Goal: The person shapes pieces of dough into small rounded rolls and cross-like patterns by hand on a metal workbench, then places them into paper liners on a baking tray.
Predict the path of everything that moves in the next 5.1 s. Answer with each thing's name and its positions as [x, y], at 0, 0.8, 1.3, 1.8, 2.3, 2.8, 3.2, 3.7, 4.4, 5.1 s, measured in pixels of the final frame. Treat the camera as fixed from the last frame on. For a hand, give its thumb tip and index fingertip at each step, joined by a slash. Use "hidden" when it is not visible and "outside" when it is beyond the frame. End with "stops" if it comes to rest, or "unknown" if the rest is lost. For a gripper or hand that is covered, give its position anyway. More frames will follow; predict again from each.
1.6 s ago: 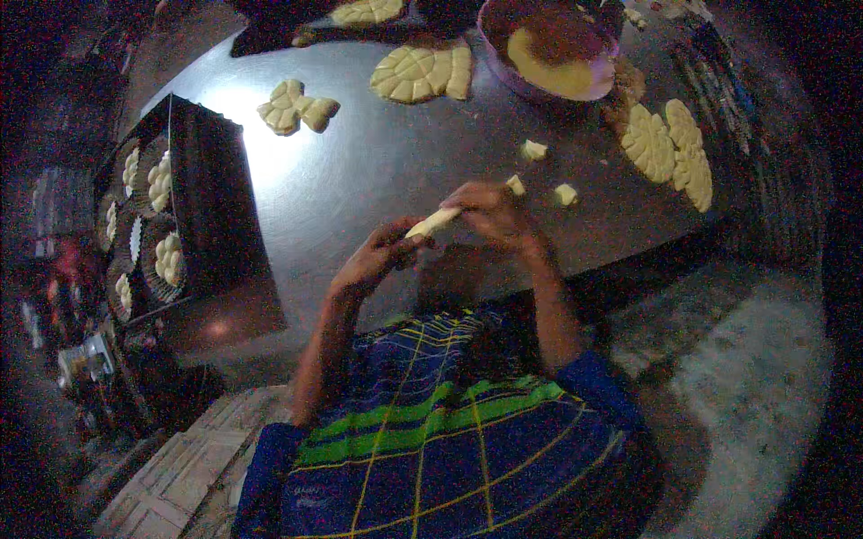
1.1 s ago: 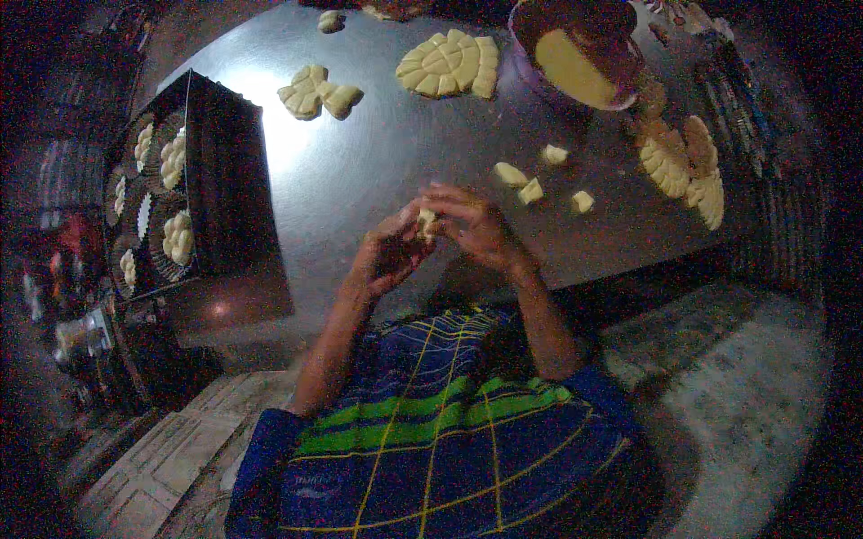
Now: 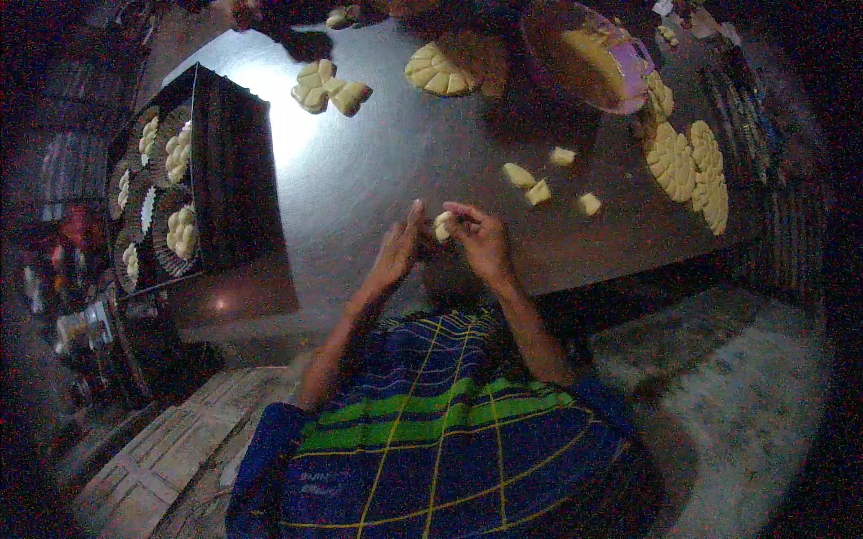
small pale dough piece: [442, 225] [517, 199] [557, 186] [573, 144] [584, 110] [514, 182] [479, 204] [438, 226] [417, 235] [407, 245]
left hand: [416, 216]/[430, 219] [489, 226]/[484, 214] [516, 202]/[524, 196] [379, 251]/[382, 247] [398, 270]/[398, 265] [485, 218]/[507, 215] [432, 208]/[461, 212] [420, 228]/[419, 219] [407, 230]/[419, 225] [398, 244]/[405, 232]
right hand: [444, 223]/[441, 208] [489, 226]/[478, 216] [582, 186]/[574, 167] [584, 98]/[563, 86] [588, 111]/[573, 105] [537, 199]/[517, 144] [502, 218]/[507, 171] [459, 240]/[443, 220] [421, 250]/[415, 222] [414, 261]/[409, 247]

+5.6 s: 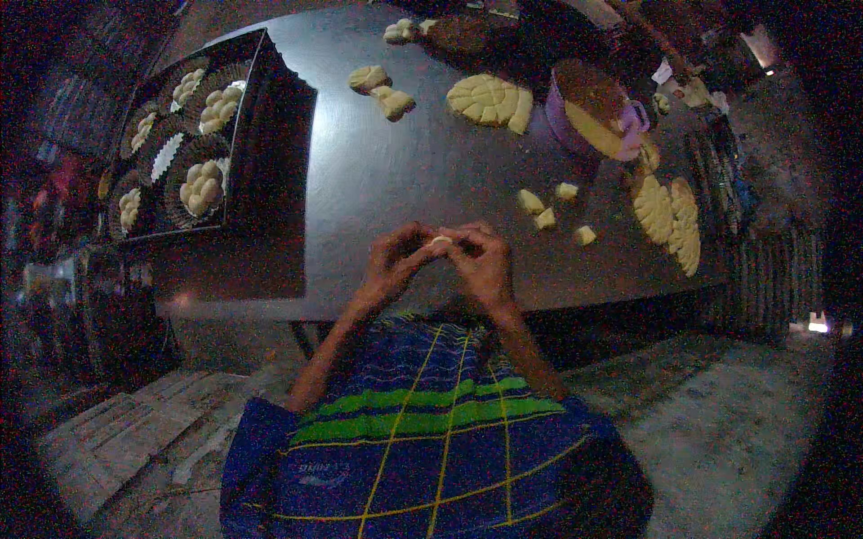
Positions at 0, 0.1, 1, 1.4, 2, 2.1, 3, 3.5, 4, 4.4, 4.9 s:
small pale dough piece: [441, 241] [439, 239] [450, 158] [435, 186] stops
small pale dough piece: [530, 201] [530, 201] [530, 201] [515, 181] [493, 188] [465, 182] [571, 119] [543, 129] [479, 155] [443, 183] [440, 206]
left hand: [437, 246]/[438, 242] [437, 245]/[436, 241] [349, 197]/[345, 175] [357, 223]/[356, 211] [424, 198]/[420, 186] [453, 195]/[452, 179] [358, 203]/[365, 203] [349, 213]/[353, 213] [436, 187]/[461, 188] [407, 187]/[424, 183] [432, 211]/[437, 204]
right hand: [443, 243]/[445, 232] [446, 241]/[445, 237] [447, 178]/[444, 162] [516, 182]/[516, 177] [493, 191]/[488, 188] [475, 201]/[462, 200] [579, 130]/[568, 118] [581, 127]/[573, 113] [491, 166]/[487, 128] [468, 201]/[467, 174] [458, 218]/[451, 201]

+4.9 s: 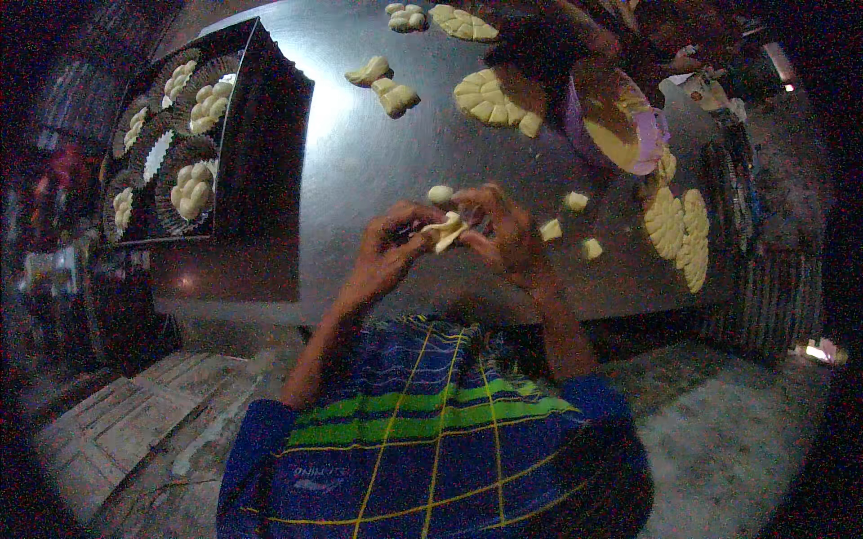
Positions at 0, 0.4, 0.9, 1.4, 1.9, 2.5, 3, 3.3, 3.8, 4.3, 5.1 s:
small pale dough piece: [444, 232] [418, 226] [421, 222] [413, 235] [424, 256] [436, 221] [444, 225] stops
small pale dough piece: [550, 230] [550, 230] [550, 230] [550, 230] [550, 230] [550, 230] [550, 230] [550, 225] [474, 269] [612, 164] [617, 166]
left hand: [435, 230]/[442, 221] [405, 210]/[420, 211] [415, 228]/[423, 207] [413, 230]/[417, 223] [425, 256]/[423, 251] [396, 227]/[391, 190] [368, 238]/[368, 224] [420, 236]/[424, 223] [504, 272]/[504, 236] [402, 248]/[407, 240] [371, 249]/[375, 243]
right hand: [464, 237]/[457, 219] [442, 236]/[432, 213] [429, 223]/[433, 211] [435, 245]/[424, 236] [438, 257]/[440, 255] [450, 230]/[447, 218] [509, 225]/[523, 210] [541, 225]/[549, 219] [462, 278]/[457, 255] [607, 163]/[603, 149] [615, 167]/[611, 143]

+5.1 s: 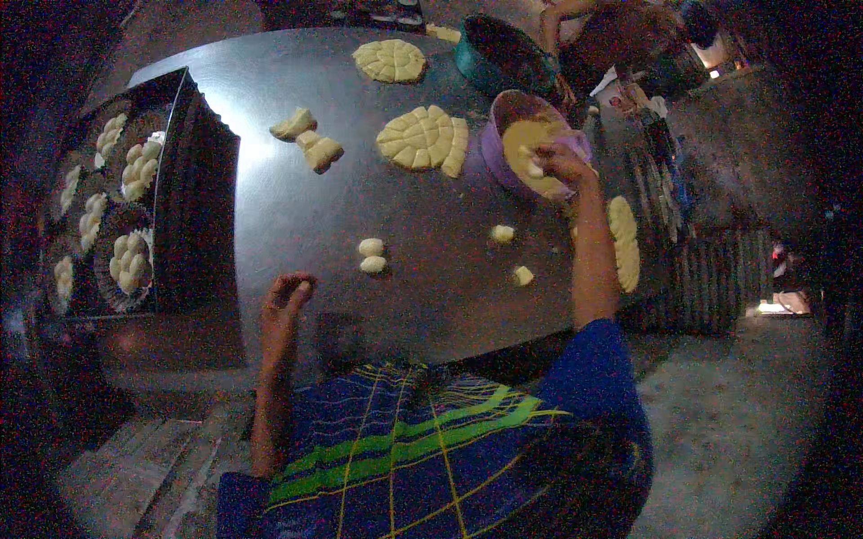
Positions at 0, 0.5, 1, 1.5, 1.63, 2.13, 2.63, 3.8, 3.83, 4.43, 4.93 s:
small pale dough piece: [537, 166] [416, 235] [387, 255] [379, 289] [377, 298] [362, 283] [357, 273] [357, 262] [358, 258] [362, 238] [362, 247]
left hand: [307, 287]/[310, 281] [378, 255]/[400, 248] [351, 251]/[374, 250] [368, 287]/[366, 277] [372, 300]/[374, 290] [346, 275]/[360, 268] [359, 276]/[353, 258] [342, 256]/[338, 230] [338, 249]/[334, 226] [349, 251]/[348, 249] [334, 258]/[336, 254]
right hand: [535, 166]/[529, 144] [426, 247]/[427, 198] [412, 263]/[417, 232] [388, 285]/[381, 268] [388, 288]/[382, 274] [370, 288]/[365, 269] [371, 281]/[371, 267] [360, 258]/[365, 252] [358, 256]/[365, 249] [367, 248]/[358, 235] [510, 236]/[514, 229]

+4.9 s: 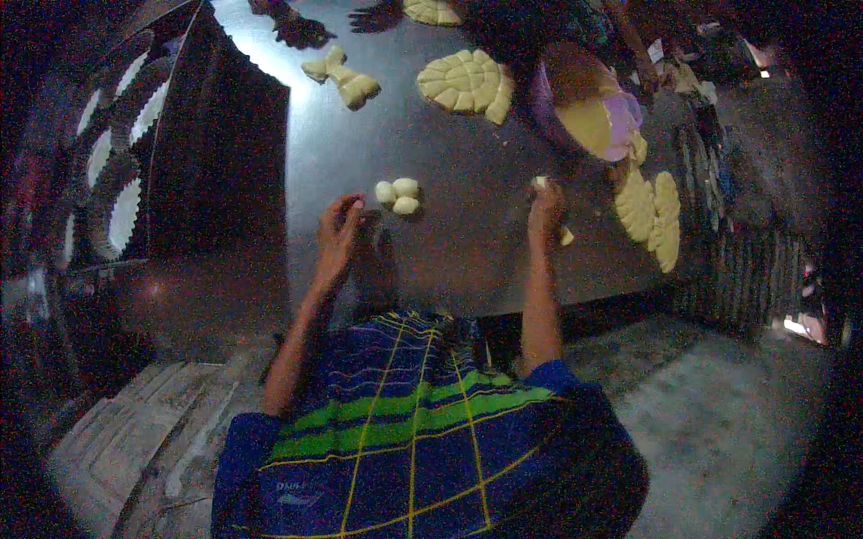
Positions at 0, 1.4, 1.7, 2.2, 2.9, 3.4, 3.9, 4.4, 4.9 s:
small pale dough piece: [541, 183] [581, 119] [585, 142] [585, 125] [460, 181] [406, 205] [407, 242] [387, 226] [393, 224]
left hand: [358, 203]/[360, 199] [293, 214]/[302, 212] [294, 232]/[302, 232] [311, 217]/[320, 216] [405, 214]/[428, 206] [375, 210]/[386, 206] [395, 239]/[398, 225] [374, 213]/[383, 210] [383, 226]/[388, 205]
right hand: [538, 190]/[544, 183] [583, 131]/[577, 118] [584, 131]/[576, 121] [586, 127]/[579, 115] [468, 190]/[466, 144] [435, 211]/[439, 180] [419, 246]/[417, 219] [389, 238]/[388, 214] [405, 222]/[405, 210]

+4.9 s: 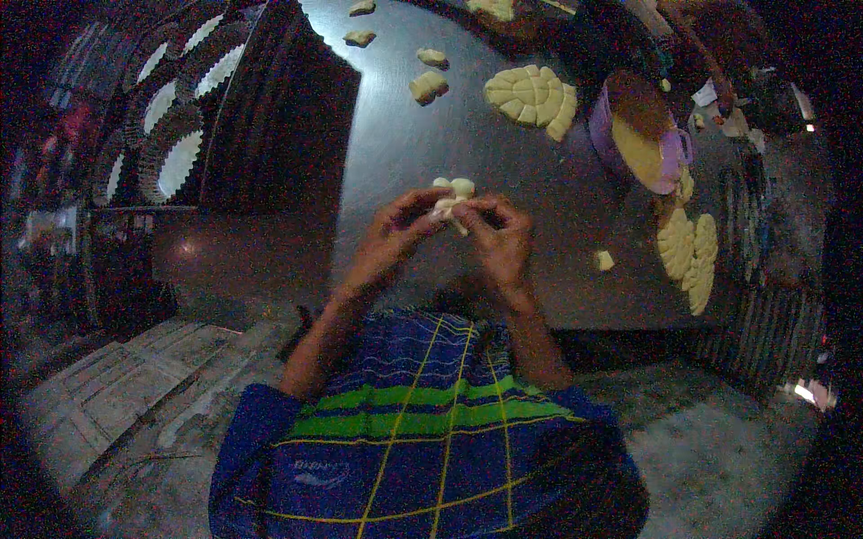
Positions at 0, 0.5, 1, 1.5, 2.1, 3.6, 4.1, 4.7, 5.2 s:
small pale dough piece: [449, 212] [447, 234] [445, 227] [452, 167] stops
small pale dough piece: [603, 260] [603, 260] [603, 260] [603, 260] [603, 260] [629, 136] [631, 154] [637, 158] [504, 178]
left hand: [439, 211]/[445, 193] [439, 239]/[443, 227] [446, 232]/[446, 208] [435, 198]/[432, 184] [417, 203]/[413, 191] [445, 215]/[447, 208] [334, 208]/[338, 206] [362, 204]/[368, 203] [459, 201]/[477, 200]
right hand: [459, 213]/[460, 203] [454, 238]/[452, 218] [462, 222]/[458, 212] [469, 175]/[456, 162] [498, 170]/[491, 159] [624, 156]/[629, 136] [627, 153]/[626, 139] [631, 159]/[629, 142] [508, 194]/[518, 147]

